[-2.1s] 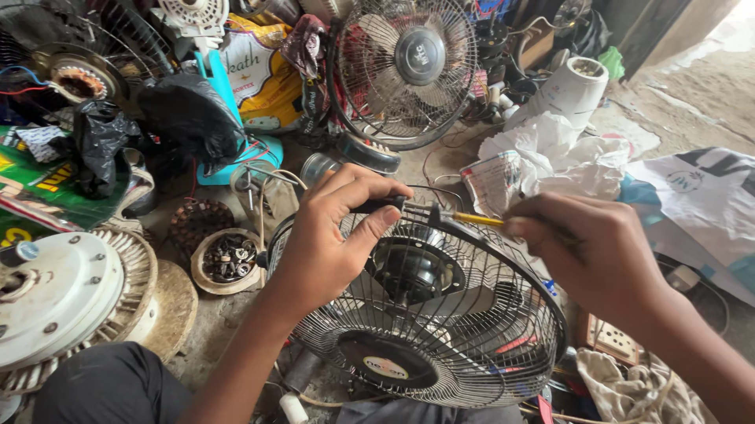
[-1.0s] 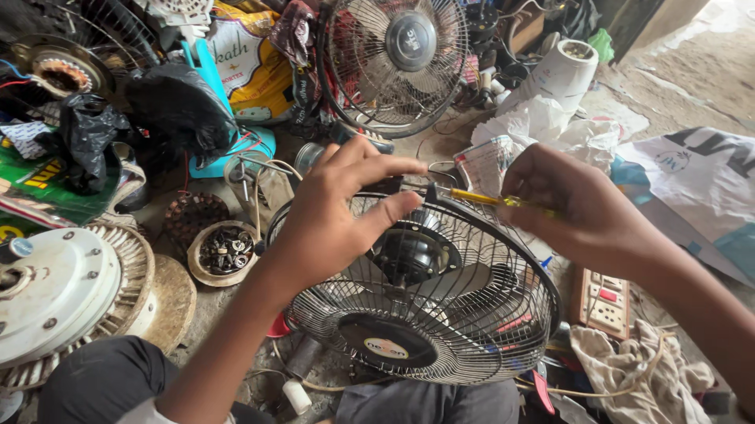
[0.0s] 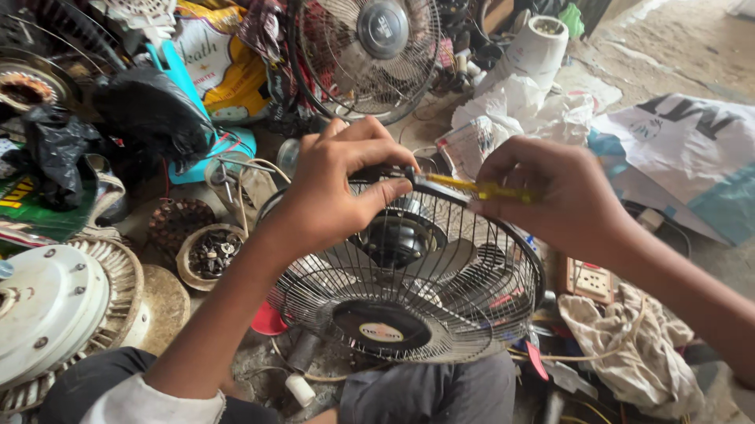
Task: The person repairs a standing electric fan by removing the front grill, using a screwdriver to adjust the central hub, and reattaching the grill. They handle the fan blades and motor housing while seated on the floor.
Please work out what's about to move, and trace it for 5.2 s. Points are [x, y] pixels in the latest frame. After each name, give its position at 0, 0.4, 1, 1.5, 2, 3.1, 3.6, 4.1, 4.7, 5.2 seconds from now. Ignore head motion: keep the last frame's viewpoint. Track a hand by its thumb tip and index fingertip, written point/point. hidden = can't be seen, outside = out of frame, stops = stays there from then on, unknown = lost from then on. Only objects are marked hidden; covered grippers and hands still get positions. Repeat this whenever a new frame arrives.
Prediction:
yellow screwdriver: [484, 190] [483, 178] [487, 190] [492, 182] [493, 181] [493, 190] [503, 174] [489, 187] [496, 197] [489, 198]
black Nexon fan with wire grill: [401, 271] [411, 259] [393, 266] [385, 271] [387, 270] [407, 264] [456, 244] [468, 235] [420, 284] [403, 288]
left hand: [408, 192]/[408, 171] [408, 190]/[410, 167] [410, 191]/[411, 166] [408, 193]/[407, 171] [407, 191]/[407, 167] [420, 189]/[422, 166] [426, 185]/[428, 159] [428, 184]/[434, 164] [420, 204]/[421, 182] [412, 206]/[414, 184]
right hand: [479, 206]/[485, 181] [483, 189]/[494, 171] [486, 208]/[494, 182] [491, 195]/[510, 175] [496, 186]/[506, 170] [497, 207]/[503, 176] [517, 192]/[507, 157] [504, 192]/[507, 188] [488, 188]/[490, 198] [489, 193]/[490, 215]

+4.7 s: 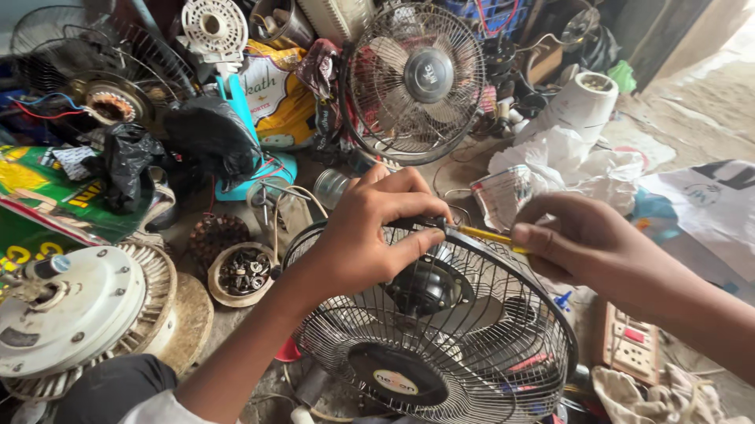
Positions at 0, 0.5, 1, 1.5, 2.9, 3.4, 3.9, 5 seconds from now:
black Nexon fan with wire grill: [429, 320] [412, 322] [413, 330] [409, 332] [414, 325] [416, 321] [421, 322] [417, 312]
right hand: [507, 232]/[509, 243] [509, 237]/[508, 259] [522, 260]/[535, 254] [502, 273]/[523, 252] [512, 262]/[521, 242] [509, 251]/[513, 264] [497, 221]/[516, 271] [522, 254]/[532, 229]

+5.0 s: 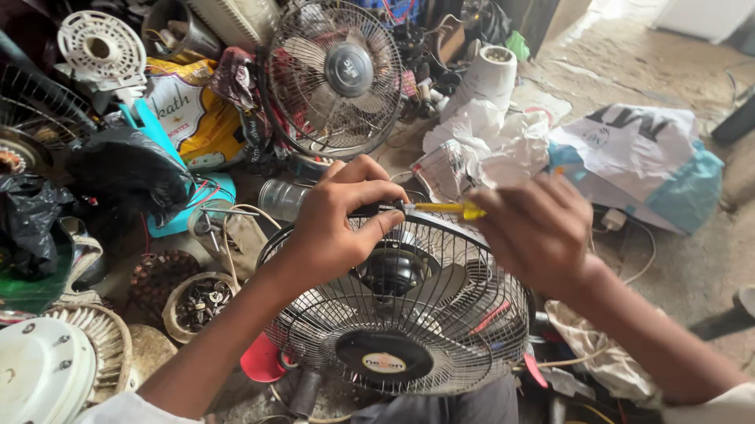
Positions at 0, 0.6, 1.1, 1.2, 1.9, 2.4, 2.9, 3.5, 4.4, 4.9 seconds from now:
yellow screwdriver: [465, 210] [467, 196] [463, 215] [461, 214] [467, 206] [474, 222] [493, 208] hidden hidden hidden
black Nexon fan with wire grill: [394, 299] [395, 290] [401, 292] [395, 293] [401, 300] [408, 303] [402, 292] [412, 291] [420, 268] [411, 269]
left hand: [396, 225]/[399, 204] [396, 213]/[399, 193] [402, 218]/[407, 200] [403, 222]/[409, 204] [402, 223]/[405, 203] [405, 224]/[406, 207] [399, 209]/[399, 183] [296, 369]/[287, 350] [321, 352]/[317, 330] [326, 370]/[320, 348]
right hand: [475, 222]/[478, 198] [474, 210]/[485, 190] [453, 202]/[473, 233] [462, 220]/[467, 230] [475, 217]/[486, 213] [467, 210]/[489, 239] [503, 227]/[501, 212] [563, 299]/[550, 285] [478, 314]/[485, 261] [473, 322]/[483, 275]

